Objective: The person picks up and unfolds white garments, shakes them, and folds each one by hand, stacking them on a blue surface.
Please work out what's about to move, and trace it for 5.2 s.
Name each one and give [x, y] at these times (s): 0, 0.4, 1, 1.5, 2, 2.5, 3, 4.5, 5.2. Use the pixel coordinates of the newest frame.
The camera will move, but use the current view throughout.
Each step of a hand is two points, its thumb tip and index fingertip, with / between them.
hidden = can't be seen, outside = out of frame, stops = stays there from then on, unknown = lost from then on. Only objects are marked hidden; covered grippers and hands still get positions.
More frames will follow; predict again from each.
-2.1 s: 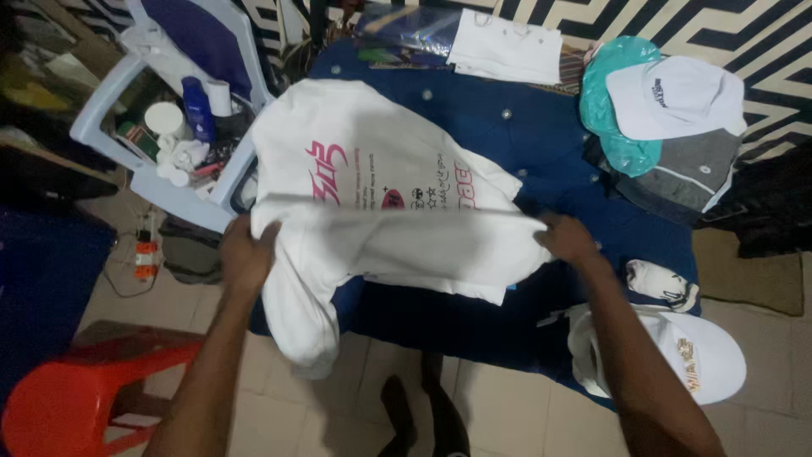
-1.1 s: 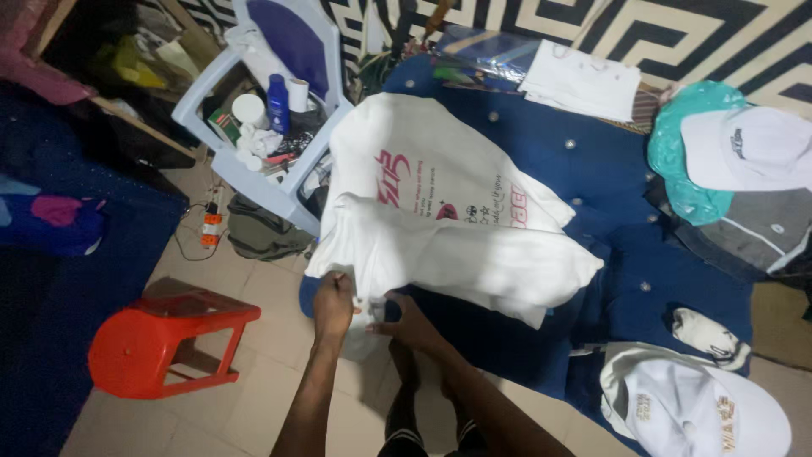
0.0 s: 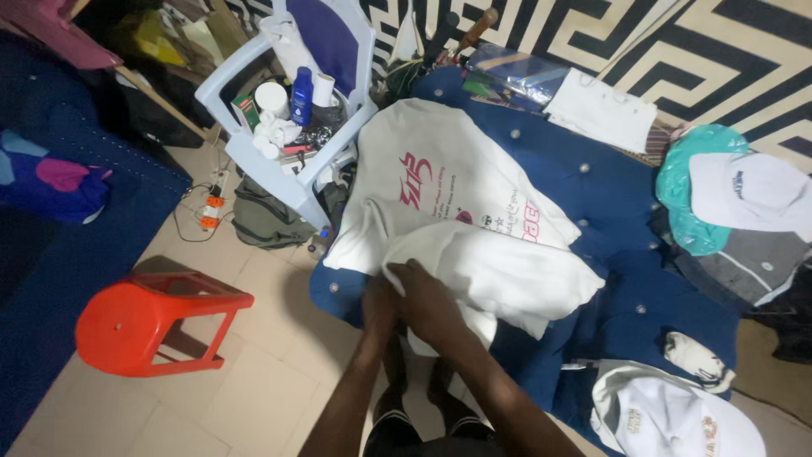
white sweatshirt with pink print: [444, 222] [458, 227] [467, 226] [459, 225] [456, 221] [461, 215] [463, 212] [461, 225] [473, 211]
left hand: [399, 277]/[399, 271] [378, 238]/[365, 224] [370, 246]/[361, 223] [359, 232]/[359, 228] [471, 225]/[481, 220] [469, 212]/[463, 210] [453, 251]/[454, 224] [384, 118]/[370, 126] [391, 101]/[408, 93]
right hand: [395, 299]/[390, 266] [486, 255]/[498, 256] [569, 273]/[571, 255] [570, 298]/[597, 306] [594, 300]/[597, 305] [588, 316]/[603, 303] [595, 313]/[612, 299] [591, 210]/[595, 207] [655, 214]/[660, 206]

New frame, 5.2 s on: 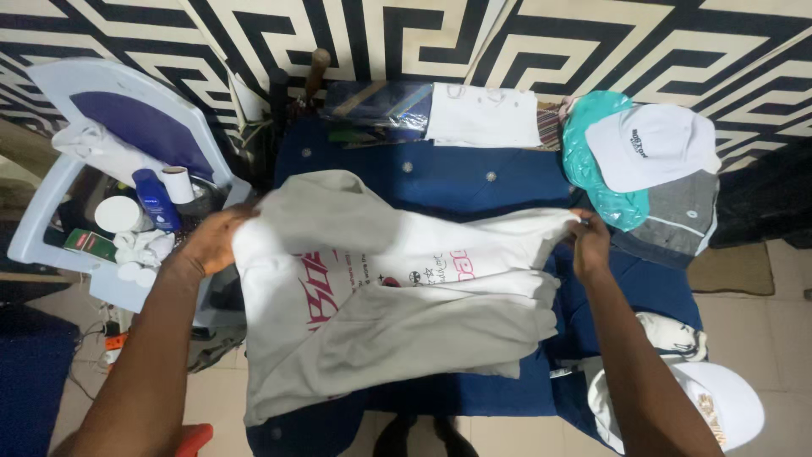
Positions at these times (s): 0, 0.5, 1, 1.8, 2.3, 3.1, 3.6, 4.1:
white sweatshirt with pink print: [393, 292] [396, 310] [401, 313] [389, 305] [375, 310] [393, 316] stops
left hand: [251, 220]/[272, 195] [263, 285]/[271, 264] [315, 309]/[288, 293] [295, 290]/[286, 269] [305, 318]/[276, 267] [292, 315]/[291, 280] [295, 289]/[286, 271] [319, 306]/[301, 283]
right hand: [572, 223]/[573, 213] [576, 250]/[575, 245] [535, 267]/[538, 253] [392, 243]/[385, 227] [402, 306]/[409, 291] [463, 314]/[460, 289] [502, 320]/[488, 298] [519, 294]/[532, 258]

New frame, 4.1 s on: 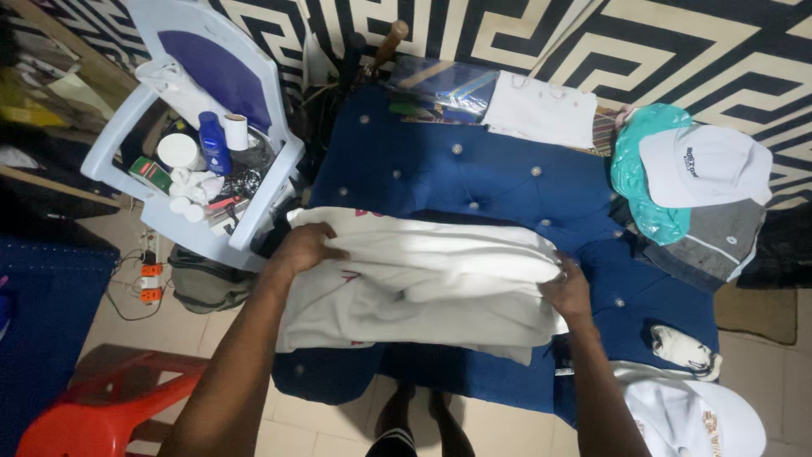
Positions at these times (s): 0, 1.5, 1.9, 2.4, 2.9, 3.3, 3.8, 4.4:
white sweatshirt with pink print: [421, 282] [414, 277] [415, 271] [426, 273] [442, 270] [440, 274] [374, 264] [360, 259]
left hand: [349, 261]/[334, 237] [478, 320]/[484, 335] [540, 327]/[530, 329] [547, 332]/[544, 331] [544, 333]/[559, 320] [488, 335]/[508, 316] [351, 320]/[377, 303] [407, 247]/[389, 221]
right hand: [540, 283]/[560, 251] [508, 239]/[510, 212] [512, 246]/[520, 230] [532, 249]/[537, 234] [558, 248]/[551, 237] [526, 230]/[522, 217] [394, 194]/[388, 207] [442, 268]/[446, 268]

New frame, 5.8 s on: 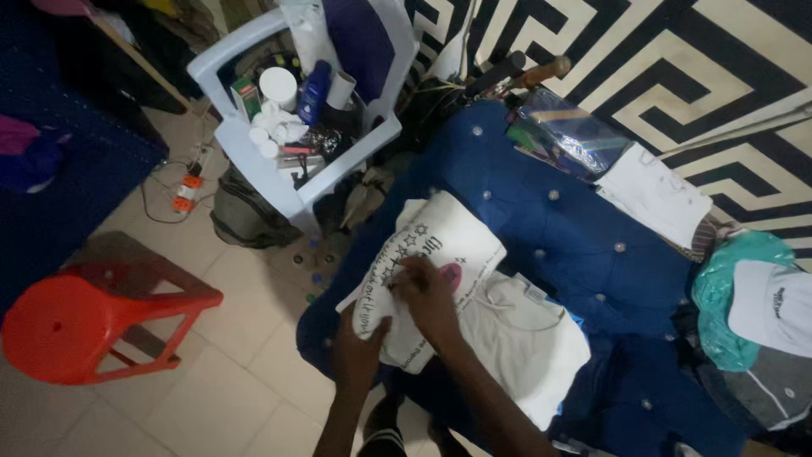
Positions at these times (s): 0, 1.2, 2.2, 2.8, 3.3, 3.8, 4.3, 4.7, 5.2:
white sweatshirt with pink print: [422, 273] [411, 292] [506, 357] [507, 338] [508, 325] [512, 323] [513, 322] stops
left hand: [387, 323]/[366, 306] [417, 249]/[389, 237] [468, 362]/[480, 352] [484, 355]/[492, 343] [484, 349]/[489, 343] [516, 341]/[477, 320] [536, 322]/[521, 281] [530, 318]/[519, 278] outside
right hand: [400, 278]/[408, 262] [457, 294]/[439, 290] [574, 332]/[546, 301] [555, 308]/[556, 288] [519, 369]/[547, 327] [519, 378]/[558, 322] [516, 370]/[553, 316] [517, 375]/[549, 322] [600, 436]/[603, 414]

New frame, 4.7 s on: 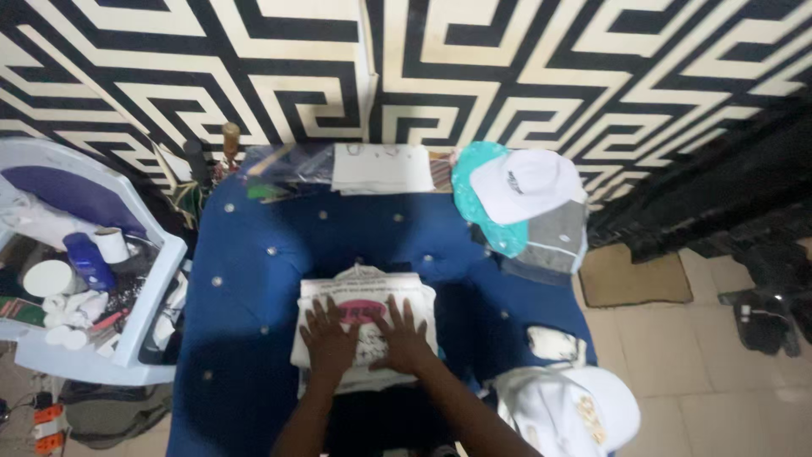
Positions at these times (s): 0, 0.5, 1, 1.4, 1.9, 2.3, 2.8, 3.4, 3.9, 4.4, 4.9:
white ribbed garment: hidden hidden hidden hidden hidden hidden hidden [617, 195] [582, 195] [636, 145] [643, 192]
white cap with black lettering: [527, 185] [527, 185] [527, 185] [527, 185] [527, 185] [527, 185] [527, 185] [527, 185] [527, 185] [585, 166] [632, 172]
left hand: [356, 319]/[325, 296] [432, 428]/[429, 421] outside outside outside outside [758, 411]/[741, 398] [710, 332]/[686, 325] [691, 315]/[670, 312] [693, 302]/[673, 299] [668, 296]/[637, 292]
right hand: [370, 372]/[374, 311] [434, 378]/[435, 357] [549, 429]/[541, 405] outside outside outside [785, 386]/[765, 353] [625, 221]/[617, 203] [579, 193]/[581, 185] [638, 135]/[639, 130] [661, 140]/[650, 134]

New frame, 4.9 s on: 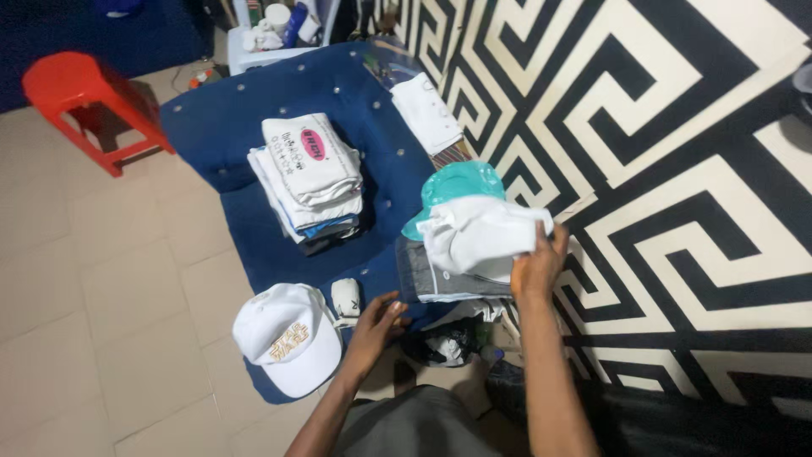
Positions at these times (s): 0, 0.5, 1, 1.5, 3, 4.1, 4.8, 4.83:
white ribbed garment: [482, 237] [413, 298] [352, 264] [324, 317] [335, 320] [356, 207] [258, 187] [249, 183]
white cap with black lettering: [488, 209] [451, 242] [398, 283] stops
left hand: [396, 304]/[398, 295] [400, 327]/[388, 291] [366, 303]/[346, 264] [289, 296]/[286, 307] [309, 334]/[290, 319] [205, 283]/[201, 266] outside outside
right hand: [541, 222]/[546, 217] [471, 247]/[464, 232] [409, 262]/[405, 256] [386, 285]/[381, 262] [372, 295]/[377, 227] [457, 106]/[475, 99] [491, 90]/[490, 71] [494, 86]/[495, 69]

